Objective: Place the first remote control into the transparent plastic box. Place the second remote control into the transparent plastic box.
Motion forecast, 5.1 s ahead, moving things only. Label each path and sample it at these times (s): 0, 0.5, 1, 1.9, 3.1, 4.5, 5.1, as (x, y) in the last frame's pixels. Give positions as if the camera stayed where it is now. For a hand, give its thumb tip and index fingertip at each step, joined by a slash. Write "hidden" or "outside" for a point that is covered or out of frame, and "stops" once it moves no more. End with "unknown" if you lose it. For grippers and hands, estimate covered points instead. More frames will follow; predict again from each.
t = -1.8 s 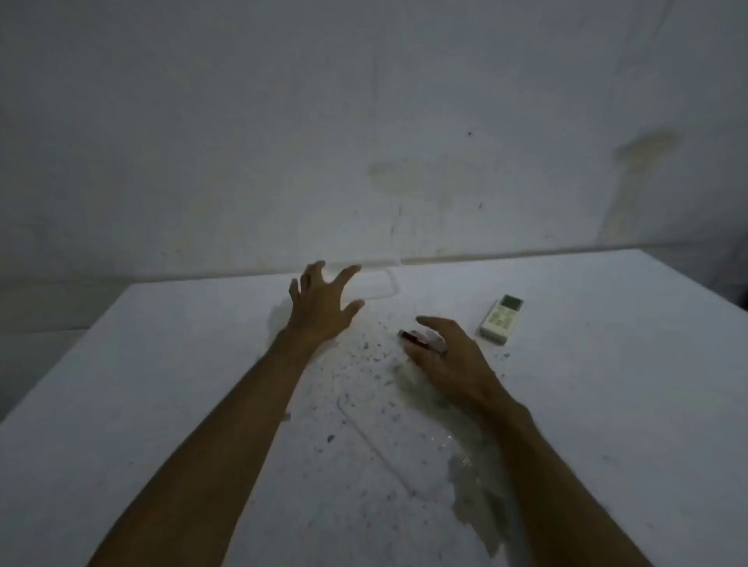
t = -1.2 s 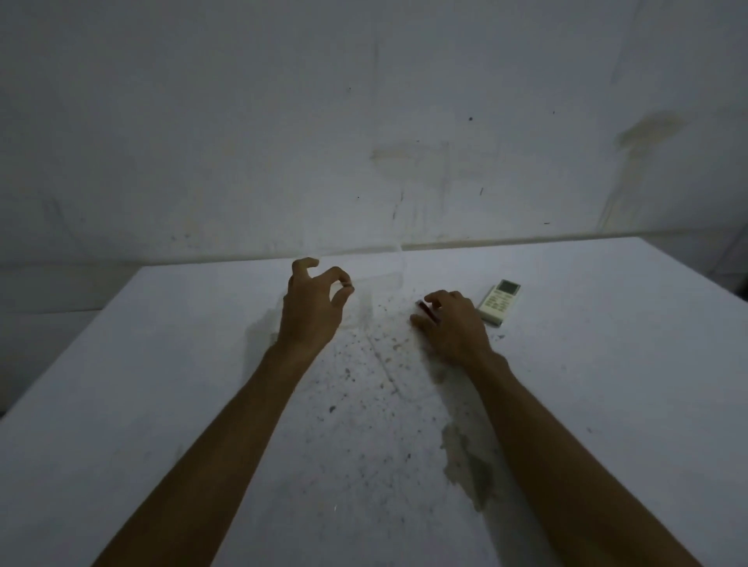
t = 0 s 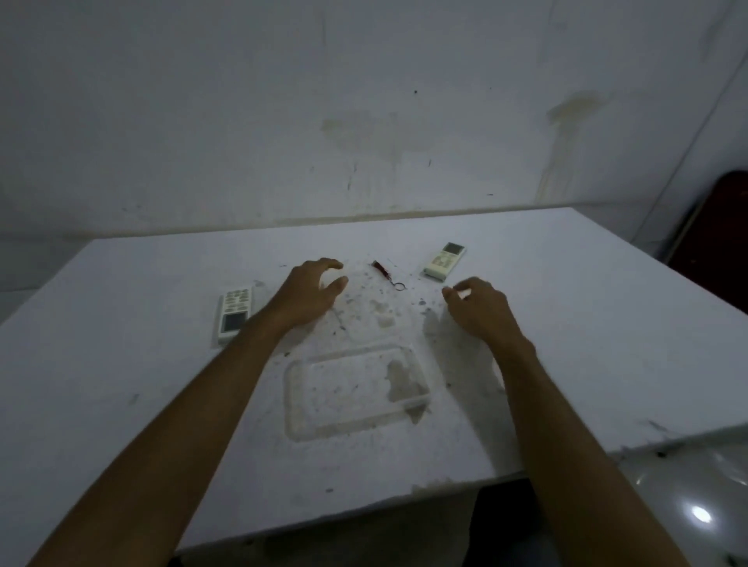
cream remote control: (444, 261) (446, 255) (441, 264) (361, 331) (354, 396) stops
white remote control: (235, 313) (235, 313) (235, 313) (235, 313) (235, 313) (269, 290) (322, 326)
left hand: (348, 278)/(343, 270) (360, 296)/(346, 276) (327, 259)/(334, 255) (349, 315)/(360, 312) (333, 433)/(337, 390) (261, 316)/(242, 284) (305, 324)/(324, 317)
right hand: (445, 286)/(456, 291) (419, 258)/(439, 256) (429, 271)/(451, 253) (414, 348)/(421, 322) (427, 361)/(420, 351) (308, 282)/(330, 263) (342, 339)/(347, 328)

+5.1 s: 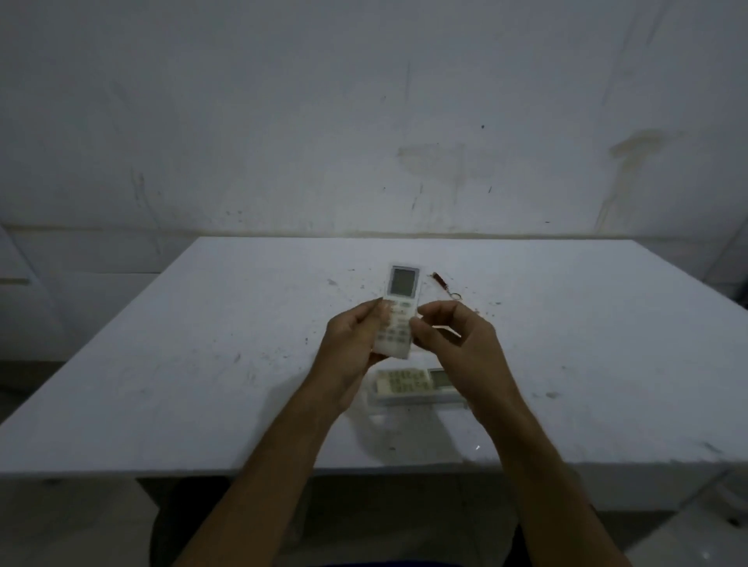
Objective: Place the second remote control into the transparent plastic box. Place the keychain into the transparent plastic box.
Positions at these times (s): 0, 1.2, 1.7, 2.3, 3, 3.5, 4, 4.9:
white remote control: (397, 311) (412, 357) stops
red keychain: (443, 284) (443, 284) (443, 284) (443, 284) (443, 284) (447, 286) (465, 271) (459, 291)
left hand: (384, 308)/(398, 305) (404, 408)/(376, 329) (398, 407)/(380, 328) (399, 408)/(378, 328) (426, 297)/(441, 290) (444, 286)/(444, 284) (461, 266)/(462, 264) (453, 284)/(458, 276)
right hand: (416, 321)/(420, 313) (434, 366)/(426, 337) (460, 376)/(453, 340) (437, 372)/(440, 345) (489, 296)/(485, 298) (501, 288)/(491, 291) (481, 271)/(490, 254) (462, 296)/(461, 288)

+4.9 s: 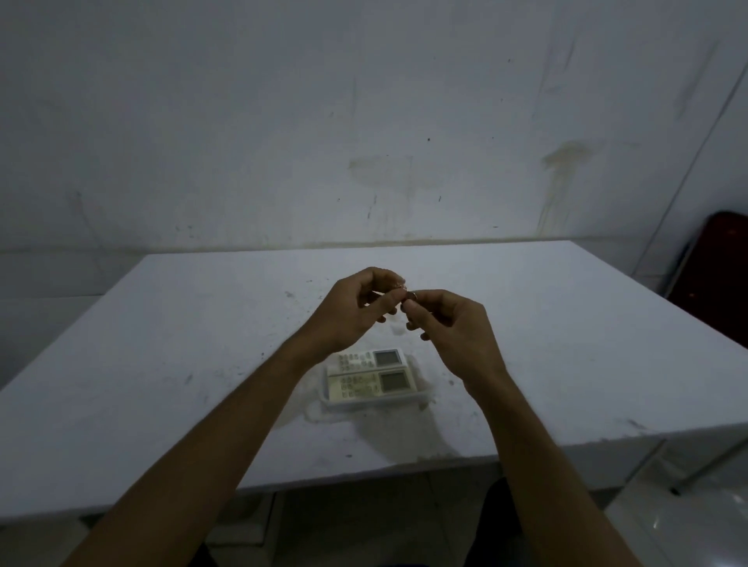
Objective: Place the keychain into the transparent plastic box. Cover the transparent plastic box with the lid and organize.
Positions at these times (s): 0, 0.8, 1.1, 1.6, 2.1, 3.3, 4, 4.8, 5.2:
transparent plastic box: (374, 379) (374, 379) (374, 379) (374, 379) (374, 379) (374, 379) (374, 379) (364, 348) (360, 336)
transparent plastic lid: (388, 320) (388, 320) (388, 320) (388, 320) (388, 320) (388, 320) (378, 302) (423, 317) (366, 287)
red keychain: (407, 297) (409, 345) (408, 341) (417, 362) (414, 384) (409, 342) stops
left hand: (400, 290)/(405, 283) (410, 316)/(399, 323) (409, 339)/(403, 340) (407, 400)/(390, 349) (406, 398)/(389, 354) (359, 306)/(354, 309) (361, 294)/(348, 290) (351, 374)/(332, 312) (288, 276)/(323, 286)
right hand: (409, 301)/(407, 294) (407, 326)/(403, 306) (415, 338)/(407, 328) (410, 337)/(409, 329) (416, 373)/(408, 367) (416, 314)/(420, 320) (411, 298)/(418, 298) (437, 309)/(429, 303) (413, 283)/(406, 275)

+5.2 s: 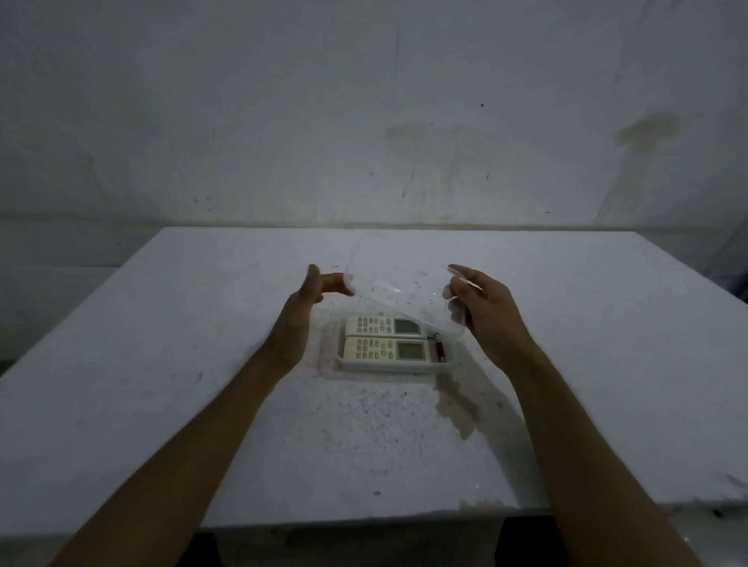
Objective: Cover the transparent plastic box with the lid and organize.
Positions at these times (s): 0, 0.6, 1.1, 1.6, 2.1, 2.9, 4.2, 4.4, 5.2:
transparent plastic lid: (404, 286) (394, 331) (397, 332) (403, 336) (399, 334) (393, 330) (402, 331) stops
left hand: (313, 269)/(353, 280) (344, 322)/(324, 342) (349, 324)/(340, 305) (404, 308)/(397, 289) (393, 361)/(389, 301) (394, 355)/(385, 300) (426, 363)/(411, 300) stops
right hand: (459, 281)/(450, 271) (443, 294)/(440, 292) (447, 305)/(444, 309) (426, 304)/(427, 290) (410, 361)/(416, 304) (409, 322)/(414, 296) (461, 340)/(447, 346) (460, 341)/(453, 341) (460, 335)/(451, 340)

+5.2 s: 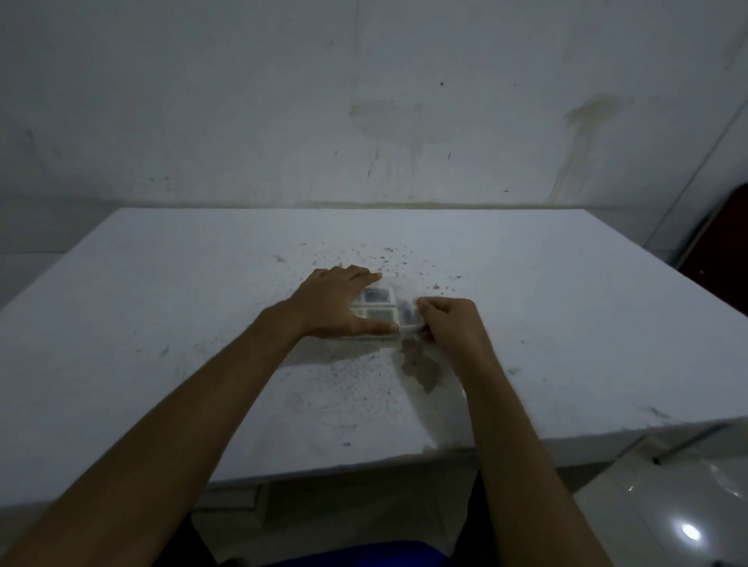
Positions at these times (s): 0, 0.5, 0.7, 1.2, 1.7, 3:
transparent plastic box: (368, 312) (368, 312) (368, 312) (368, 312) (370, 306) (297, 206)
transparent plastic lid: (369, 302) (367, 299) (367, 299) (367, 299) (370, 294) (296, 202)
cream remote control: (369, 314) (369, 314) (369, 314) (369, 314) (364, 311) (291, 203)
white remote control: (370, 296) (370, 296) (370, 296) (370, 296) (365, 289) (294, 191)
red keychain: (408, 313) (408, 313) (408, 313) hidden hidden (326, 204)
left hand: (392, 329)/(378, 275) (333, 303)/(318, 269) (325, 302)/(317, 271) (342, 300)/(326, 269) (357, 322)/(332, 265) (293, 223)/(267, 192)
right hand: (425, 301)/(416, 308) (426, 300)/(423, 297) (426, 299)/(427, 291) (417, 291)/(420, 273) (420, 293)/(422, 272) (360, 244)/(370, 237)

